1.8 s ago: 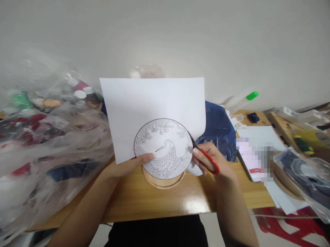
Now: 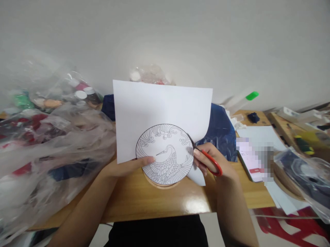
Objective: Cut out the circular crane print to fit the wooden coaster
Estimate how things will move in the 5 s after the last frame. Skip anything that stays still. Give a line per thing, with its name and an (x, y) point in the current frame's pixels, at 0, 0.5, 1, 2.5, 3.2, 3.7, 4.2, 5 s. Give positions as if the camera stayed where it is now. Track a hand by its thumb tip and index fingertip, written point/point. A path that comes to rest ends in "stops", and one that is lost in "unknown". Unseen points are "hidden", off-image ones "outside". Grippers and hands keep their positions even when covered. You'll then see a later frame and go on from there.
white paper with circular crane print: (163, 137) (163, 137) (164, 138) (165, 141) (165, 142) (165, 142) stops
left hand: (158, 154)/(154, 133) (158, 155)/(155, 135) (157, 154)/(154, 135) (156, 158)/(155, 136) (156, 157)/(155, 139) stops
right hand: (191, 152)/(201, 170) (191, 153)/(202, 171) (192, 156)/(204, 172) (191, 154)/(203, 170) (191, 156)/(205, 171) (190, 155)/(204, 171) (190, 156)/(204, 171) (189, 159)/(204, 171)

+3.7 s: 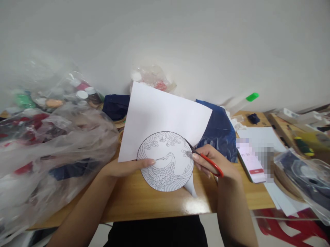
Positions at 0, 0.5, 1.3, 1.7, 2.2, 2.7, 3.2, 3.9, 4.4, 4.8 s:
white paper with circular crane print: (166, 143) (165, 143) (166, 144) (165, 144) (166, 145) (166, 146) (166, 148) (166, 149) (166, 152) (166, 152)
right hand: (191, 156)/(204, 172) (190, 156)/(204, 171) (189, 159)/(204, 171) (190, 160)/(205, 171) (191, 161)/(206, 173) (191, 161)/(208, 172) (189, 163)/(207, 174) stops

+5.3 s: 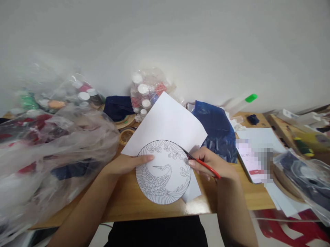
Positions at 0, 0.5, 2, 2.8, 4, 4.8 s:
white paper with circular crane print: (166, 154) (166, 155) (165, 157) (166, 158) (165, 160) (164, 165)
left hand: (156, 154)/(157, 138) (158, 156)/(159, 139) (157, 157)/(159, 137) (157, 158)/(160, 143) (158, 158)/(158, 150) (158, 160)/(161, 149)

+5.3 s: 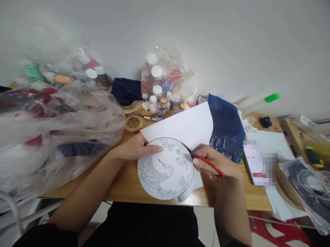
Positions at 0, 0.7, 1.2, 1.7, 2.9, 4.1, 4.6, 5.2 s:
white paper with circular crane print: (170, 156) (170, 156) (171, 158) (170, 158) (169, 161) (168, 164) (168, 163) (167, 167)
left hand: (165, 150)/(166, 142) (165, 150)/(165, 143) (165, 154)/(169, 147) (165, 153)/(169, 145) (166, 153)/(168, 146) (167, 155)/(169, 150) (167, 153)/(169, 150) (168, 157)/(170, 155)
right hand: (192, 163)/(205, 173) (191, 164)/(205, 174) (190, 165)/(203, 175) (191, 164)/(204, 174) (189, 165)/(201, 175) (189, 167)/(199, 174) (188, 165)/(201, 174) (189, 168)/(197, 176)

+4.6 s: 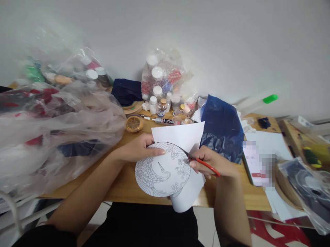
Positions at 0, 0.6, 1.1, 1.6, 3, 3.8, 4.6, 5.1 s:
white paper with circular crane print: (168, 163) (167, 167) (167, 167) (167, 165) (171, 156) (168, 162) (168, 164) (168, 165)
left hand: (167, 153)/(169, 151) (168, 157)/(170, 155) (167, 156)/(169, 154) (168, 154)/(168, 154) (168, 147)/(166, 141) (167, 147)/(161, 145) (167, 149)/(162, 148) (168, 150)/(162, 149)
right hand: (188, 165)/(200, 174) (189, 168)/(197, 176) (187, 168)/(198, 176) (188, 166)/(198, 175) (187, 154)/(196, 167) (188, 160)/(198, 172) stops

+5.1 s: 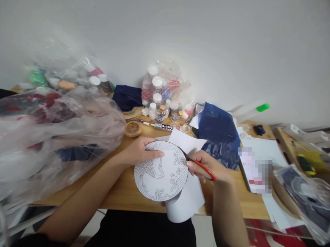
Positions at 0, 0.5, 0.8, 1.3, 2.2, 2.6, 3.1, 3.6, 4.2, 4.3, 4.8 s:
white paper with circular crane print: (166, 171) (166, 171) (165, 171) (165, 171) (164, 176) (164, 177) (164, 178) (164, 178) (163, 180) (163, 180) (162, 182)
left hand: (166, 155)/(161, 155) (166, 153)/(161, 154) (167, 150)/(158, 157) (166, 150)/(158, 157) (167, 153)/(161, 160) (167, 154)/(161, 160) (167, 156)/(162, 161) (168, 156)/(162, 162) (168, 158)/(161, 164) stops
right hand: (185, 166)/(194, 178) (185, 164)/(195, 177) (185, 168)/(195, 178) (184, 165)/(193, 177) (183, 168)/(193, 177) (183, 169)/(194, 178) (182, 170)/(192, 178) (182, 170)/(193, 178) (181, 172)/(192, 179) (181, 171)/(192, 178) (181, 175)/(193, 180)

